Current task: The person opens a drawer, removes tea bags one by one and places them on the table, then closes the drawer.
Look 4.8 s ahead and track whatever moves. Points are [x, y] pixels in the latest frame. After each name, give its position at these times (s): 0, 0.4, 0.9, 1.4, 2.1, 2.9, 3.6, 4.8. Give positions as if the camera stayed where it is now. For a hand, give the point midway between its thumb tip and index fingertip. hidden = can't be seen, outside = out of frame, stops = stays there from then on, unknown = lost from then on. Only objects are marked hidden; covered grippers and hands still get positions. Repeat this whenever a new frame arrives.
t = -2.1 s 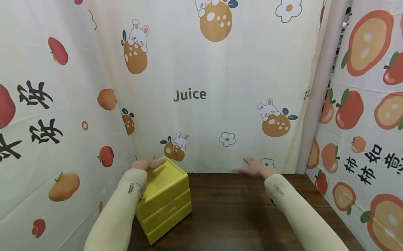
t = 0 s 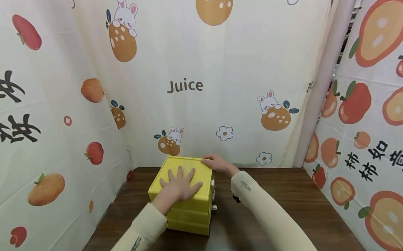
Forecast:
yellow three-drawer cabinet: [184, 195] [186, 194] [198, 188] [210, 181] [211, 173] [210, 169] [211, 167] [211, 162]
yellow drawer with white handle: [212, 185] [213, 185] [220, 188] [216, 190] [211, 184] [210, 180] [210, 179] [211, 177]
left hand: [197, 177] [188, 182] [179, 184] [185, 167] [189, 157] [189, 154] [191, 153] [191, 162]
right hand: [200, 162] [202, 162] [219, 161] [232, 166] [230, 163] [231, 161] [230, 160] [212, 184]

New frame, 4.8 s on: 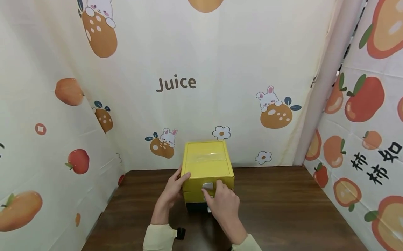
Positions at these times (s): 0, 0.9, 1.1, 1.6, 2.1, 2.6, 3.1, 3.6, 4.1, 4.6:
yellow drawer with white handle: [208, 185] [207, 190] [207, 193] [207, 196] stops
right hand: [209, 193] [208, 202] [208, 208] [208, 215] [211, 214] [206, 186] [214, 194] [204, 195] [203, 201] [204, 190]

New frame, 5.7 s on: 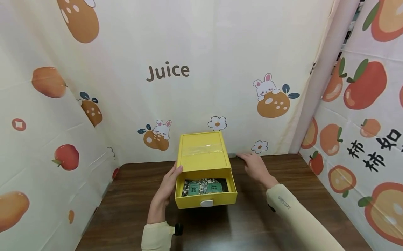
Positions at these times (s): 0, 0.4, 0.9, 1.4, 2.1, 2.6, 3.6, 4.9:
green and black tea bag: [240, 155] [238, 167] stops
right hand: [241, 158] [239, 169] [234, 175] [235, 176] [239, 164] [226, 157] [210, 191] [205, 187]

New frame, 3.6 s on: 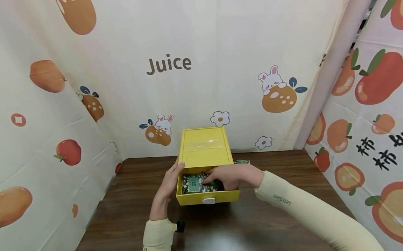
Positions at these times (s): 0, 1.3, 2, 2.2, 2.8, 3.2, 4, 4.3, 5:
green and black tea bag: [216, 185] [213, 182] [231, 161] [244, 154] [260, 151] [262, 159] [259, 166] stops
right hand: [212, 189] [207, 185] [231, 164] [242, 156] [260, 147] [260, 159] [256, 169] stops

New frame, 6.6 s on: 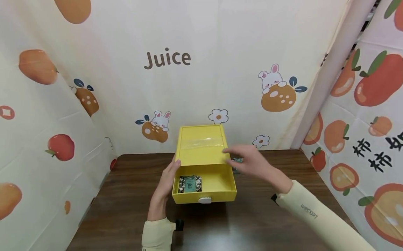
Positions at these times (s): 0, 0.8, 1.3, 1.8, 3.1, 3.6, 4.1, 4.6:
green and black tea bag: [190, 184] [189, 184] [195, 180] [197, 179] [255, 154] [276, 154] [272, 162] [271, 163]
right hand: [224, 159] [187, 196] [194, 188] [195, 184] [253, 154] [278, 154] [277, 162] [270, 168]

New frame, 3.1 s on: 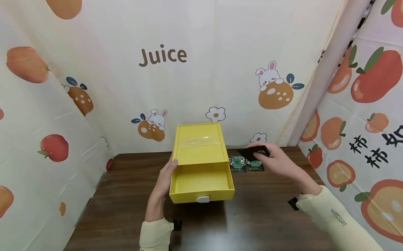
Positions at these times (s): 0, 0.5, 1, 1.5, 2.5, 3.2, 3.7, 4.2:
green and black tea bag: [253, 152] [274, 152] [270, 159] [269, 161] stops
right hand: [251, 153] [276, 151] [274, 160] [268, 165] [267, 165] [268, 156] [237, 190] [204, 211]

